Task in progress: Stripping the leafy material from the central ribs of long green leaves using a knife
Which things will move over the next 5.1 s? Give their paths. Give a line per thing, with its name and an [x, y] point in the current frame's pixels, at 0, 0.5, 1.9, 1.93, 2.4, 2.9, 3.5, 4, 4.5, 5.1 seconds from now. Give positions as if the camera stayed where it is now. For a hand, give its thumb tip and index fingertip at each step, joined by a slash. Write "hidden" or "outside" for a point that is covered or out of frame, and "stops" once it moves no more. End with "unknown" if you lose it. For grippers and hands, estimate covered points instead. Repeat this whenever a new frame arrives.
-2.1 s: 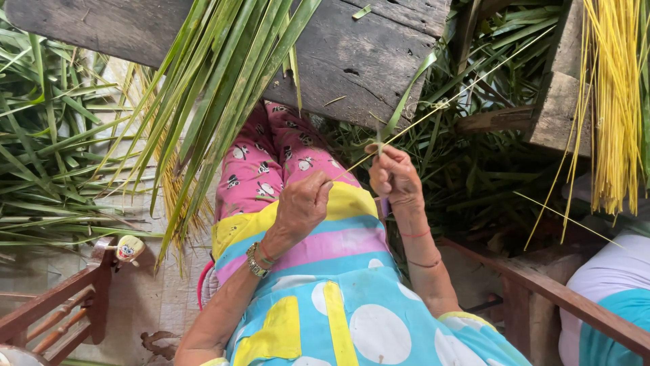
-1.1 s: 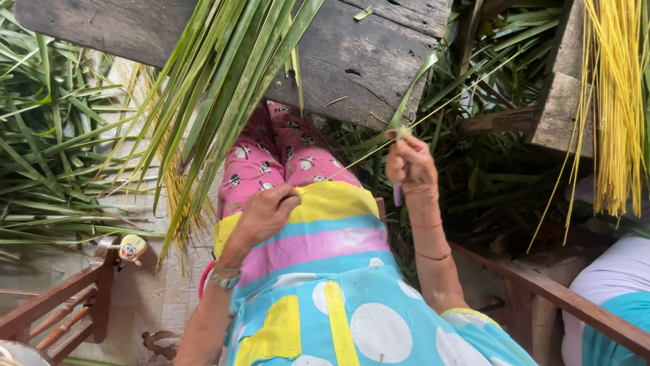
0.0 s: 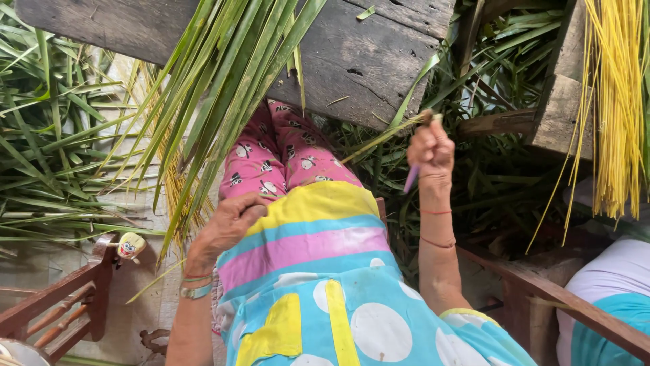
purple-handled knife: [422, 142] [440, 129] [349, 151] [348, 152] [351, 153] [350, 155] [424, 120] [346, 160] [401, 132] [342, 163]
thin yellow leaf rib: [279, 198] [315, 99] [227, 220] [228, 222] [300, 181] [302, 183] [293, 191] [309, 181] [294, 197] [310, 180]
left hand: [262, 206]/[269, 212] [245, 181]/[250, 184] [324, 220]/[330, 211] [329, 216]/[334, 207] [320, 174]/[327, 180] [317, 176]/[325, 184] [309, 181]/[317, 189] [329, 168]/[335, 174] [315, 185]/[319, 192] [329, 165]/[333, 171]
right hand: [435, 120]/[424, 112] [439, 117]/[436, 101] [341, 137]/[342, 140] [341, 138]/[340, 139] [345, 147]/[339, 143] [344, 153]/[339, 149] [422, 104]/[417, 99] [344, 161]/[338, 150] [403, 107]/[396, 102] [339, 162]/[331, 155]

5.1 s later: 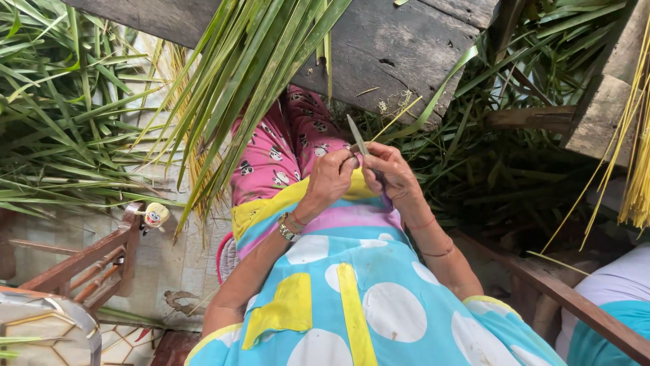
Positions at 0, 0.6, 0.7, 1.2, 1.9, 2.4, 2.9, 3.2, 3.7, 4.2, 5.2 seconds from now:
purple-handled knife: [367, 159] [363, 160] [364, 161] [408, 138] [368, 157] [406, 139] [447, 126] [364, 158] [380, 147] [448, 125] [373, 146]
thin yellow leaf rib: [333, 173] [336, 166] [336, 167] [321, 194] [327, 183] [314, 199] [306, 197] [333, 176] [312, 197] [293, 205] [325, 161]
left hand: [353, 160]/[357, 165] [346, 165]/[349, 170] [347, 166]/[352, 170] [339, 181]/[340, 187] [342, 171]/[345, 179] [326, 191]/[330, 201] [326, 182]/[331, 192] [350, 163]/[354, 175] [338, 176]/[339, 186] [311, 191]/[315, 201] [342, 146]/[344, 146]
right hand: [363, 158]/[356, 150] [361, 162]/[353, 153] [362, 162]/[355, 153] [406, 125]/[393, 117] [365, 159]/[355, 148] [403, 125]/[391, 116] [452, 101]/[447, 92] [363, 161]/[359, 144] [380, 147]/[375, 140] [454, 98]/[449, 93] [368, 141]/[367, 143]

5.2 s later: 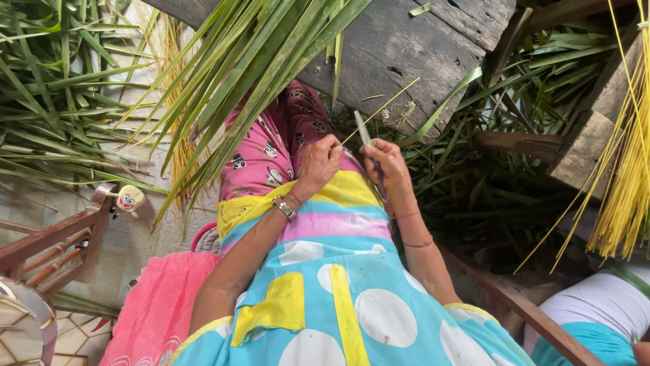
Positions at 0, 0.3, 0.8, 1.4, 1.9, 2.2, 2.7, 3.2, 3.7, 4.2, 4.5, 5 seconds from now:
purple-handled knife: [370, 151] [387, 144] [355, 151] [347, 151] [346, 149] [344, 150] [358, 143] [349, 147] [358, 144] [356, 144] [359, 142] [358, 138]
thin yellow leaf rib: [320, 161] [321, 162] [327, 162] [309, 181] [294, 198] [290, 208] [250, 241] [85, 204] outside [42, 192] [119, 163] hidden
left hand: [340, 148]/[341, 148] [341, 143]/[343, 145] [346, 146]/[345, 148] [321, 171]/[321, 173] [305, 192]/[305, 196] [298, 202]/[299, 206] [269, 231]/[266, 239] [99, 199]/[103, 194] outside [48, 168]/[45, 166] [118, 146]/[115, 148] [144, 118]/[144, 116]
right hand: [365, 146]/[364, 148] [383, 133]/[378, 136] [349, 148]/[347, 138] [346, 151]/[341, 150] [348, 151]/[344, 153] [345, 151]/[340, 154] [357, 142]/[350, 146] [347, 149]/[342, 151] [356, 144]/[351, 148] [355, 144]/[351, 148] [358, 142]/[360, 149] [358, 140]/[364, 147]

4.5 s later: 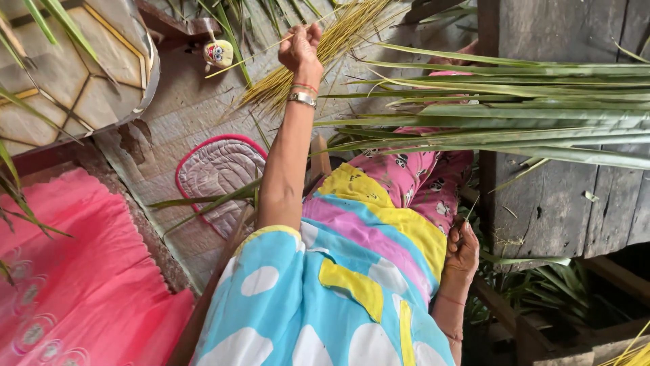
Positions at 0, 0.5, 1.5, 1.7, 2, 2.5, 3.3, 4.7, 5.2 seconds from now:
purple-handled knife: [465, 223] [466, 219] [453, 222] [455, 223] [455, 223] [455, 222] [457, 221] [575, 271] [567, 317]
long green palm leaf: hidden hidden hidden hidden hidden hidden hidden [531, 299] outside
left hand: [305, 27]/[303, 26] [335, 29]/[336, 27] [451, 148]/[453, 151] [456, 139]/[462, 137] [459, 142]/[461, 146] [484, 144]/[478, 148] [507, 149]/[495, 148] [506, 326]/[513, 325] outside
right hand: [466, 222]/[460, 227] [464, 220]/[463, 228] [458, 221]/[449, 217] [457, 221]/[449, 217] [459, 219]/[451, 216] [459, 219]/[452, 217] [461, 220]/[454, 217] [584, 254]/[589, 264] [604, 320]/[579, 311]

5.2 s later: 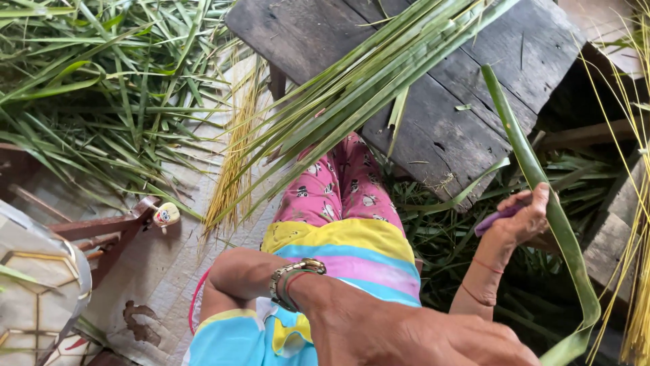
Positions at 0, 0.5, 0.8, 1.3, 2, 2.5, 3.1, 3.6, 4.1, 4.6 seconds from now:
purple-handled knife: [523, 205] [531, 207] [550, 206] [558, 231] [538, 223] [485, 226] [449, 230] [406, 219] [391, 185] [395, 169]
long green palm leaf: [564, 232] [556, 224] [570, 215] [565, 205] [621, 183] [594, 183] [482, 116] [415, 116] [417, 124] [406, 115]
left hand: outside/[527, 339] outside/[543, 331] outside/[547, 332] [496, 267]/[541, 177] [360, 197]/[361, 180] [394, 220]/[384, 219] [370, 194]/[373, 201] [345, 186]/[349, 188] [375, 192]/[377, 186] [375, 183]/[376, 180]
right hand: [548, 185]/[525, 194] [550, 190]/[536, 198] [571, 190]/[556, 202] [587, 209]/[568, 233] [553, 181]/[545, 206] [507, 199]/[494, 208] [443, 230]/[441, 221] [399, 214]/[397, 215] [388, 180]/[385, 177] [404, 177]/[408, 160]

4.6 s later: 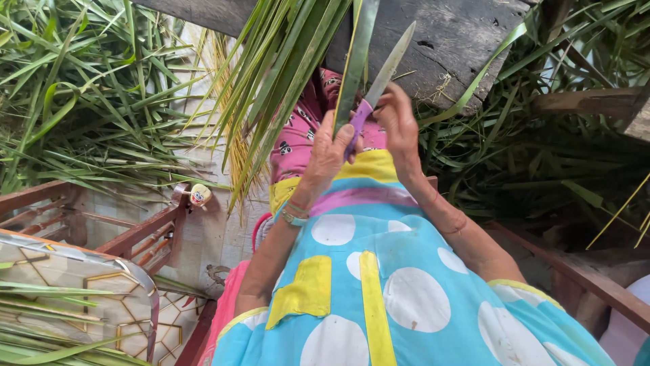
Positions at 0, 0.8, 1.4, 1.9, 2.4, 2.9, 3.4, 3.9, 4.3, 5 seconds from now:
purple-handled knife: [372, 99] [347, 61] [340, 57] [339, 55] [335, 50] [333, 57] [334, 59] [331, 59] [361, 55] [419, 119]
long green palm leaf: [364, 25] [324, 23] [312, 29] [313, 35] [308, 32] [310, 35] [314, 31] [314, 28] outside outside
left hand: [352, 124]/[354, 118] [327, 89]/[330, 79] [320, 84]/[320, 74] [320, 82]/[322, 71] [317, 78]/[320, 71] [317, 82]/[320, 79] [315, 86]/[319, 82] [311, 86]/[313, 86] [338, 82]/[341, 75] [385, 139]/[389, 136]
right hand: [383, 105]/[386, 81] [389, 109]/[396, 112] [337, 145]/[322, 131] [299, 190]/[285, 179] [365, 145]/[370, 138] [347, 122]/[345, 104] [323, 140]/[329, 138] [341, 141]/[341, 132] [340, 147]/[330, 132] [398, 123]/[395, 132]

